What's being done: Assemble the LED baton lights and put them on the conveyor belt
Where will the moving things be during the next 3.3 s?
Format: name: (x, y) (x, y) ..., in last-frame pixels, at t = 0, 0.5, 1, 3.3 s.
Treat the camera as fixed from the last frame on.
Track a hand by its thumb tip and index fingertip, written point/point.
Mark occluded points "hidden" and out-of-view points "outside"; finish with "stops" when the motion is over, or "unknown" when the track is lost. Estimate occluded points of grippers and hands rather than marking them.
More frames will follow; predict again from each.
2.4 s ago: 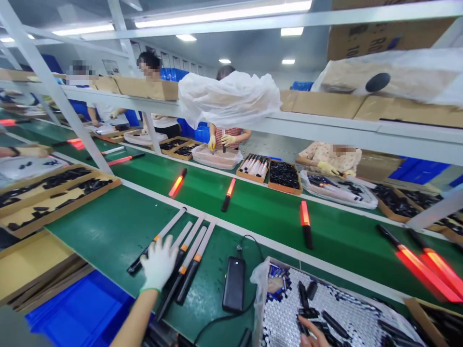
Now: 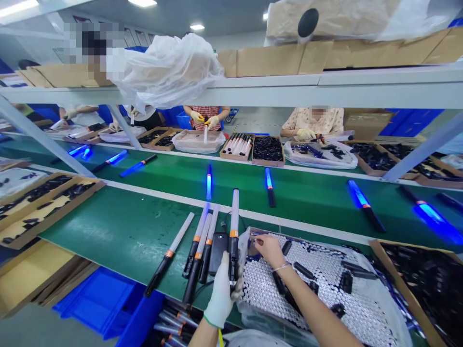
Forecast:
right hand: (257, 241)/(253, 241) (244, 273)/(236, 268) (243, 267)/(240, 263) (240, 265)/(234, 262)

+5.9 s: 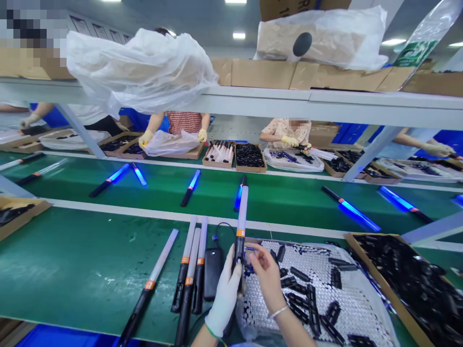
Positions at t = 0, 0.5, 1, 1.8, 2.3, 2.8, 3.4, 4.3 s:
LED baton with black handle: (241, 236) (230, 247) (234, 241) (237, 247) (240, 250) (270, 248) (287, 240) (273, 243)
small blue battery: hidden hidden hidden (252, 272) (238, 281) hidden hidden hidden
left hand: (241, 261)/(233, 248) (231, 268)/(227, 258) (237, 264)/(230, 250) unknown
right hand: (252, 253)/(251, 246) (257, 255)/(253, 259) (253, 258)/(251, 259) (257, 275)/(255, 271) (241, 281)/(237, 282) (267, 287)/(265, 272) (292, 252)/(289, 246) (271, 283)/(270, 273)

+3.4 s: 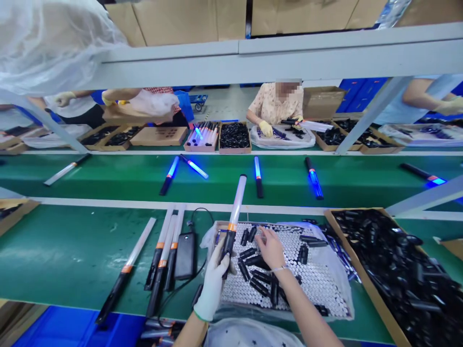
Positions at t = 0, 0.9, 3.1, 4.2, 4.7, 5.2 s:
LED baton with black handle: (232, 228) (195, 241) (233, 200) stops
LED baton with black handle: (127, 269) (127, 269) (133, 272) (182, 236) (198, 228) (200, 231)
small blue battery: hidden hidden hidden (180, 280) (194, 271) (199, 278)
left hand: (230, 253)/(222, 235) (203, 254)/(214, 240) (127, 292)/(126, 288) (170, 259)/(180, 243) (190, 250)/(195, 238) (199, 262)/(199, 243)
right hand: (258, 235)/(258, 229) (216, 270)/(219, 260) (233, 289)/(235, 283) (186, 287)/(184, 284) (199, 278)/(191, 275) (202, 276)/(200, 276)

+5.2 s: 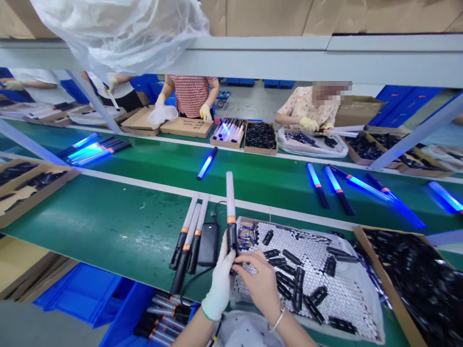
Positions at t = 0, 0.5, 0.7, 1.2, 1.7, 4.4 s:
LED baton with black handle: (231, 221) (219, 217) (223, 217) (229, 214) (231, 213) (231, 219)
small blue battery: (234, 264) (238, 259) (240, 255) hidden hidden hidden
left hand: (233, 248)/(228, 231) (214, 247)/(213, 230) (219, 245)/(217, 229) (219, 240)/(222, 224) (226, 237)/(227, 226) (229, 241)/(223, 229)
right hand: (236, 263)/(235, 262) (244, 264)/(245, 253) (245, 258)/(246, 247) (236, 250)/(232, 238) (232, 254)/(230, 246) (247, 237)/(241, 237)

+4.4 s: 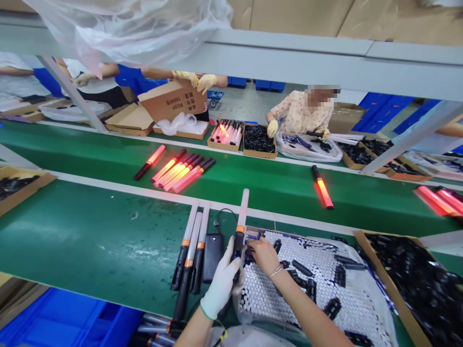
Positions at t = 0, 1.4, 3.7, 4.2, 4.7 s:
LED baton with black handle: (240, 230) hidden (266, 236) (278, 237) (307, 231)
right hand: (255, 247)/(248, 247) (251, 277)/(246, 271) (264, 278)/(260, 275) (279, 273)/(275, 259) (396, 259)/(384, 253)

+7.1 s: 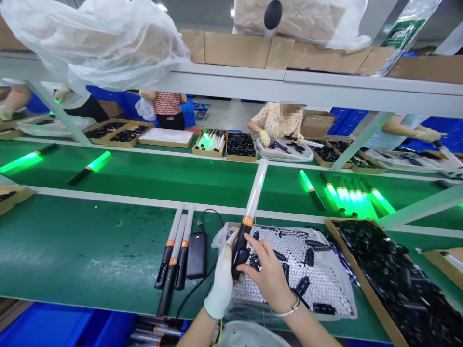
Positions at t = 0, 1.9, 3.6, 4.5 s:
LED baton with black handle: (170, 244) (170, 244) (215, 222) (205, 231)

